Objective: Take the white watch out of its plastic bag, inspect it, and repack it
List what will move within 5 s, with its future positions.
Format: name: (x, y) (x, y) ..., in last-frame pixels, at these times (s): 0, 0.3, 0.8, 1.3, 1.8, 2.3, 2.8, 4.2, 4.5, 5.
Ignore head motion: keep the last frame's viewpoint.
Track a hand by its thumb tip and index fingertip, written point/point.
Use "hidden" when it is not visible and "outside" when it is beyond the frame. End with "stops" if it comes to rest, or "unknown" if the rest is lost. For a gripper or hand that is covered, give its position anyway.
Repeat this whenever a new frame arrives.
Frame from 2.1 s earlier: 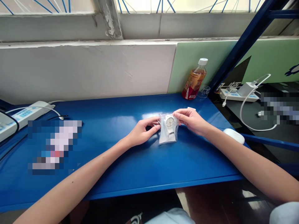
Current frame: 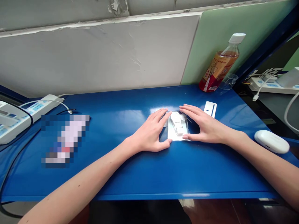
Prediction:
clear plastic bag with round tag: (178, 127) (178, 127) (178, 127) (177, 128) (177, 127) (177, 127) (176, 128) (172, 123) (171, 123) (172, 120)
left hand: (170, 141)/(175, 114) (170, 141)/(174, 115) (170, 141)/(174, 115) (173, 141)/(174, 114) (174, 140)/(172, 115) (172, 139)/(172, 115) (170, 139)/(170, 114) (170, 135)/(167, 116) (170, 135)/(166, 115) (165, 122)/(167, 116)
right hand: (184, 137)/(179, 110) (183, 138)/(178, 111) (184, 137)/(178, 110) (183, 137)/(178, 113) (184, 135)/(178, 112) (183, 134)/(178, 112) (182, 134)/(176, 112) (184, 133)/(179, 115) (184, 132)/(179, 115) (190, 123)/(180, 118)

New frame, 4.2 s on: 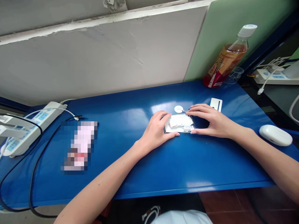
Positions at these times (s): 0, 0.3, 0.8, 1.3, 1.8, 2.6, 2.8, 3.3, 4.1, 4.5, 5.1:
white wristwatch: (179, 123) (179, 123) (181, 121) hidden hidden hidden hidden hidden hidden (189, 118) (192, 117)
left hand: (179, 135)/(174, 117) (178, 135)/(173, 116) (174, 125)/(175, 118) (176, 128)/(174, 112) (175, 132)/(171, 114) (176, 132)/(172, 114) (175, 132)/(172, 114) (175, 131)/(170, 115) (175, 129)/(172, 115) stops
right hand: (192, 132)/(186, 115) (192, 131)/(186, 115) (198, 123)/(189, 120) (192, 118)/(191, 112) (189, 131)/(183, 113) (190, 123)/(185, 115) (193, 122)/(184, 116) (196, 118)/(188, 112) (188, 124)/(183, 119) (195, 120)/(190, 115) (190, 124)/(185, 116)

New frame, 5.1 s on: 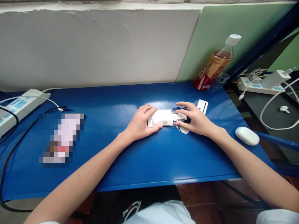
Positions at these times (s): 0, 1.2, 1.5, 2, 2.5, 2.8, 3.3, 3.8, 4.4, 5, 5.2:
white wristwatch: (179, 116) (172, 97) (168, 108) (168, 109) (168, 109) (169, 109) (168, 108) (169, 107) (167, 105) stops
clear plastic bag with round tag: (162, 118) (153, 117) stops
left hand: (160, 126)/(159, 112) (177, 114)/(179, 117) (176, 117)/(179, 121) (173, 119)/(180, 126) (174, 119)/(181, 130) (173, 119)/(181, 130) (172, 118)/(180, 128) (174, 117)/(179, 125) (172, 115)/(178, 123) (171, 118)/(180, 124) (171, 117)/(180, 124)
right hand: (176, 123)/(173, 115) (173, 82)/(164, 91) (166, 94)/(153, 93) (169, 93)/(152, 95) (173, 88)/(151, 100) (174, 86)/(151, 102) (174, 89)/(151, 101) (173, 91)/(155, 98) (167, 100)/(154, 96) (165, 104)/(152, 97) (165, 105)/(152, 98)

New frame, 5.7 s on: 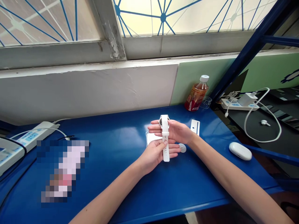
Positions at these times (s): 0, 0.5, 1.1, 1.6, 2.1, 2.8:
white wristwatch: (165, 129) (165, 132) (173, 121) (169, 132) (169, 132) (162, 126)
left hand: (169, 140)/(176, 142) (169, 142)/(178, 146) (159, 130)/(166, 129) (175, 142)/(178, 141) (173, 141)/(175, 142) (168, 135)/(168, 136)
right hand: (166, 121)/(153, 123) (168, 115)/(153, 126) (177, 109)/(172, 114) (170, 116)/(153, 122) (177, 110)/(155, 119) (171, 113)/(160, 115)

